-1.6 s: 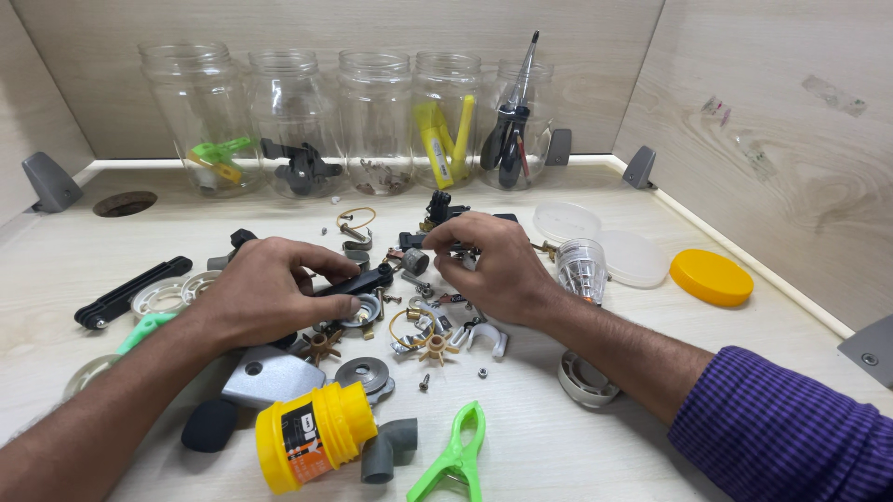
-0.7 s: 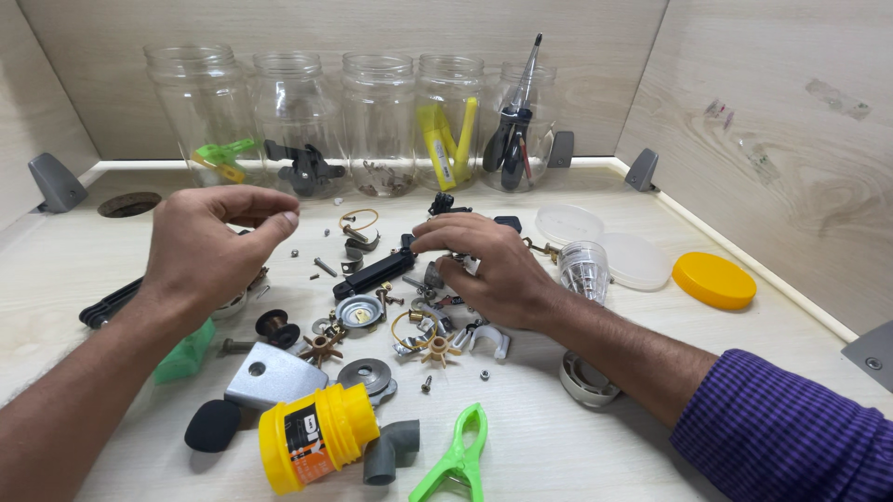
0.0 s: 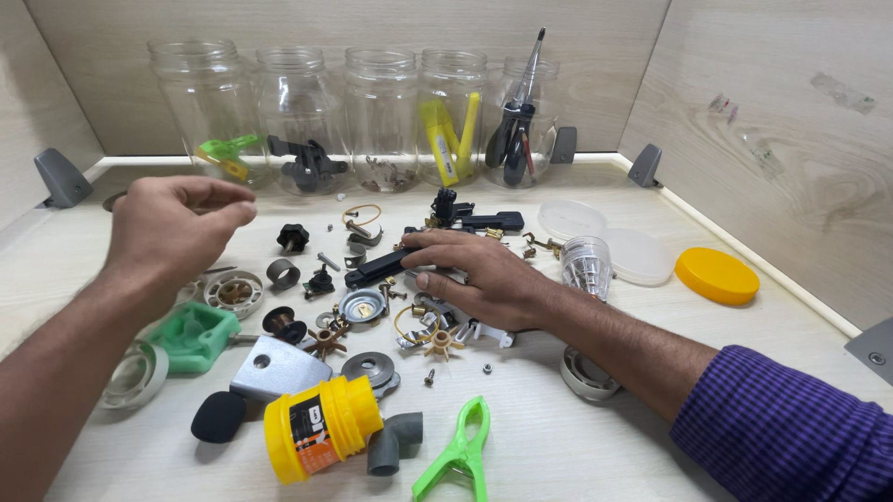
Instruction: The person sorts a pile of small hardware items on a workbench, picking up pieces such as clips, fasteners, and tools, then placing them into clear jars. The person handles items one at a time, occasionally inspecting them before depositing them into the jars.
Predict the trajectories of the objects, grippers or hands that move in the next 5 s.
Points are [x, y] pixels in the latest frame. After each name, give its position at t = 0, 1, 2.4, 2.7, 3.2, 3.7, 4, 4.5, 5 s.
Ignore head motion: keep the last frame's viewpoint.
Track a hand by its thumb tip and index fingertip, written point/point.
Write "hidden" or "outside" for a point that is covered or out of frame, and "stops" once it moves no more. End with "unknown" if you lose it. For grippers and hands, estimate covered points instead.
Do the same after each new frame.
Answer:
white plastic slotted ring: [233, 291] [327, 297] [394, 233] [401, 230] [369, 188] [172, 24] [177, 21] hidden hidden
left hand: [253, 219]/[249, 204] [321, 277]/[319, 248] [381, 235]/[397, 260] [392, 273]/[403, 252] [341, 207]/[373, 227] [163, 47]/[168, 49] [148, 17]/[167, 39] [204, 100]/[226, 105] [332, 269]/[327, 225]
right hand: [417, 283]/[409, 268] [418, 285]/[413, 274] [390, 268]/[379, 200] [409, 242]/[382, 215] [434, 220]/[391, 205] [427, 243]/[408, 237] [415, 259]/[399, 254] [407, 273]/[392, 268] [409, 287]/[396, 277]

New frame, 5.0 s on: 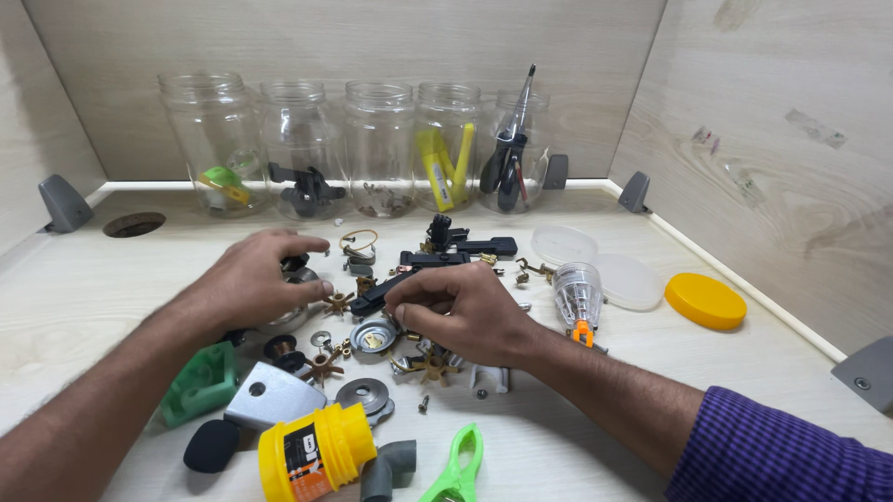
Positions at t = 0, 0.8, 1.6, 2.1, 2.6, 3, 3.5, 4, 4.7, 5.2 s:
steel bolt: hidden hidden hidden hidden [388, 261] [398, 263] [400, 259] [400, 279] [409, 262] [405, 169]
left hand: [329, 294]/[324, 250] [343, 292]/[368, 255] [329, 278]/[341, 260] [313, 234]/[334, 226] [384, 240]/[380, 238] [391, 275]/[392, 248] [376, 255]/[381, 243] [385, 294]/[392, 274] [365, 260]/[368, 246] [361, 262]/[364, 248]
right hand: [405, 313]/[392, 303] [403, 321]/[389, 313] [402, 321]/[388, 314] [402, 319]/[388, 314] [408, 283]/[401, 275] [411, 286]/[409, 263] [419, 270]/[413, 255] [416, 280]/[413, 264] [423, 271]/[418, 254] [430, 174]/[427, 161]

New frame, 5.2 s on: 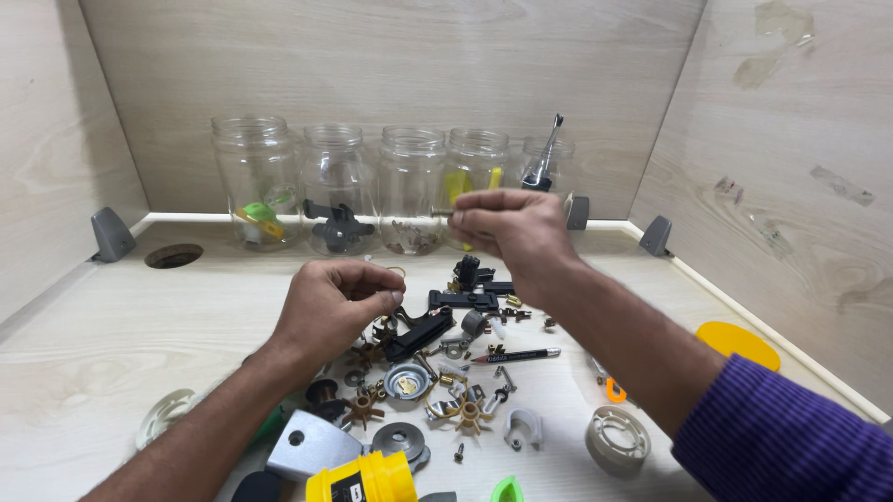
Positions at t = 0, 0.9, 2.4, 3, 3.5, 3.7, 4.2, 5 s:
black plastic extension arm: [419, 335] [419, 335] [440, 318] [432, 302] [438, 279] [432, 275] [441, 267] [441, 253]
left hand: [395, 301]/[398, 286] [395, 306]/[400, 292] [414, 327]/[408, 316] [404, 321]/[403, 290] [392, 274]/[395, 253] [390, 272]/[394, 253] [386, 269]/[384, 257] [392, 253]/[386, 241]
right hand: [466, 218]/[463, 205] [435, 146]/[438, 139] [457, 335]/[450, 307] [463, 317]/[458, 289] [470, 304]/[466, 273] [472, 300]/[469, 270] [482, 286]/[480, 269] [487, 285]/[495, 240]

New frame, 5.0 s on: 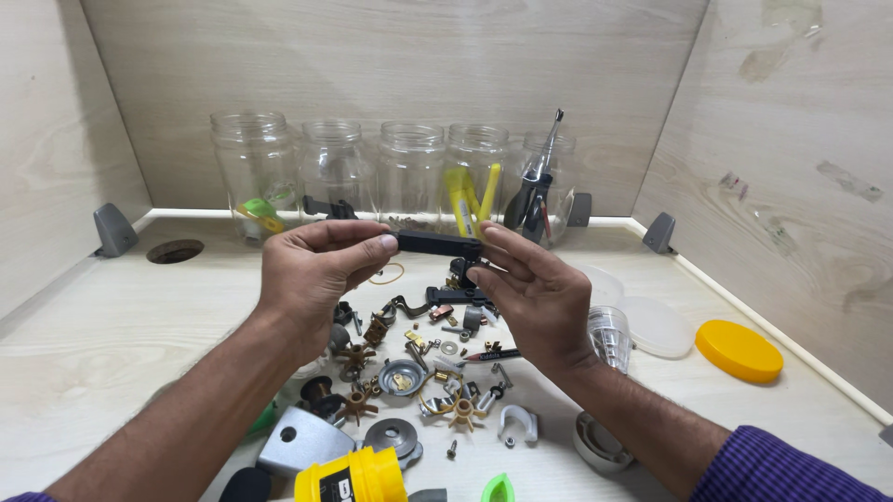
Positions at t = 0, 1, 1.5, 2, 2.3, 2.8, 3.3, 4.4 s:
black plastic extension arm: [435, 244] [341, 193] stops
curved metal bracket: [406, 307] [406, 307] [406, 307] [406, 307] [415, 309] [409, 309] [411, 303] [423, 261]
left hand: [386, 243]/[381, 232] [308, 109]/[300, 70] [394, 324]/[388, 288] [394, 337]/[383, 305] [383, 331]/[380, 315] [378, 330]/[375, 301] [390, 330]/[394, 317] [382, 254]/[391, 258]
right hand: [481, 275]/[489, 231] [473, 277]/[473, 252] [478, 279]/[474, 258] [469, 317]/[460, 310] [465, 312]/[455, 304] [461, 313]/[455, 300] [453, 316]/[445, 296] [468, 268]/[456, 254]

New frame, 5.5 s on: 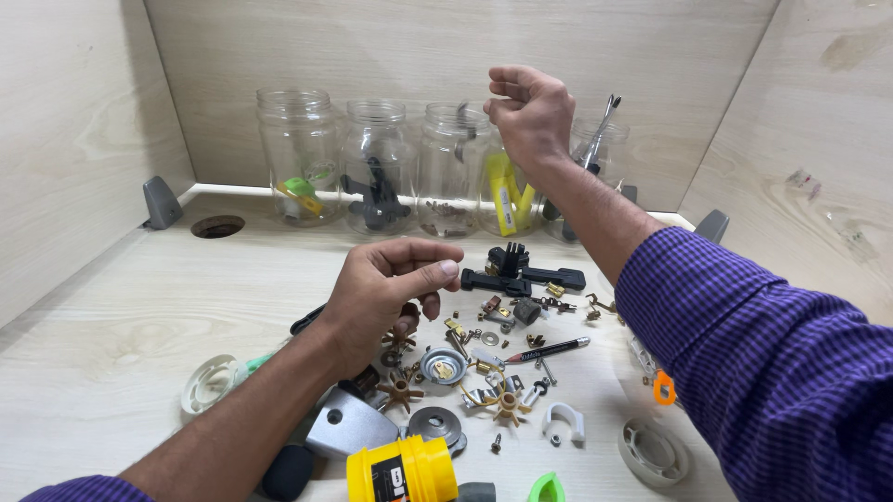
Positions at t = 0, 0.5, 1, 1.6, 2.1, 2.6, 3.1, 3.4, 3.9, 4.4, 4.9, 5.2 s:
black plastic clamp clip: [495, 283] [495, 283] [495, 283] [495, 283] [495, 283] [489, 303] [492, 301] [498, 308] [477, 286] [480, 278] [470, 269] [472, 268]
left hand: [453, 272]/[460, 259] [429, 252]/[436, 245] [391, 295]/[384, 283] [405, 293]/[399, 286] [407, 287]/[413, 277] [396, 271]/[405, 264] [402, 252]/[404, 274] [400, 275]/[401, 282] [446, 279]/[447, 253] [450, 290]/[443, 260] [434, 279]/[432, 238] [434, 278]/[430, 240]
right hand: [491, 103]/[493, 73] [513, 219]/[507, 206] [517, 307]/[512, 288] [508, 312]/[506, 309] [508, 311]/[506, 310] [505, 306]/[496, 293] [499, 322]/[496, 303] [512, 313]/[504, 287] [507, 284]/[507, 249] [507, 281]/[509, 256] [491, 286]/[504, 254] [502, 277]/[510, 250]

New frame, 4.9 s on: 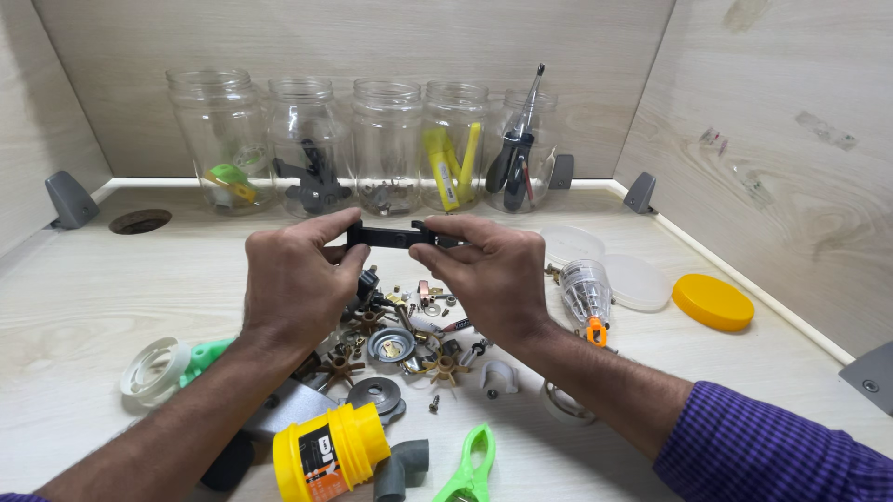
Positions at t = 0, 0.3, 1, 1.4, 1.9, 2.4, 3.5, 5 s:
black plastic clamp clip: [392, 236] [396, 236] [375, 178] [332, 43] [312, 157] stops
left hand: [364, 252]/[359, 212] [364, 251]/[358, 214] [317, 194]/[311, 162] [321, 206]/[323, 188] [340, 218]/[347, 201] [345, 253]/[347, 235] [385, 299]/[359, 274] [410, 258]/[415, 242]
right hand: [418, 253]/[429, 221] [430, 244]/[438, 218] [422, 184]/[424, 168] [355, 36]/[365, 29] [337, 67]/[339, 46] [450, 191]/[445, 180] [465, 322]/[442, 307] [448, 273]/[435, 258]

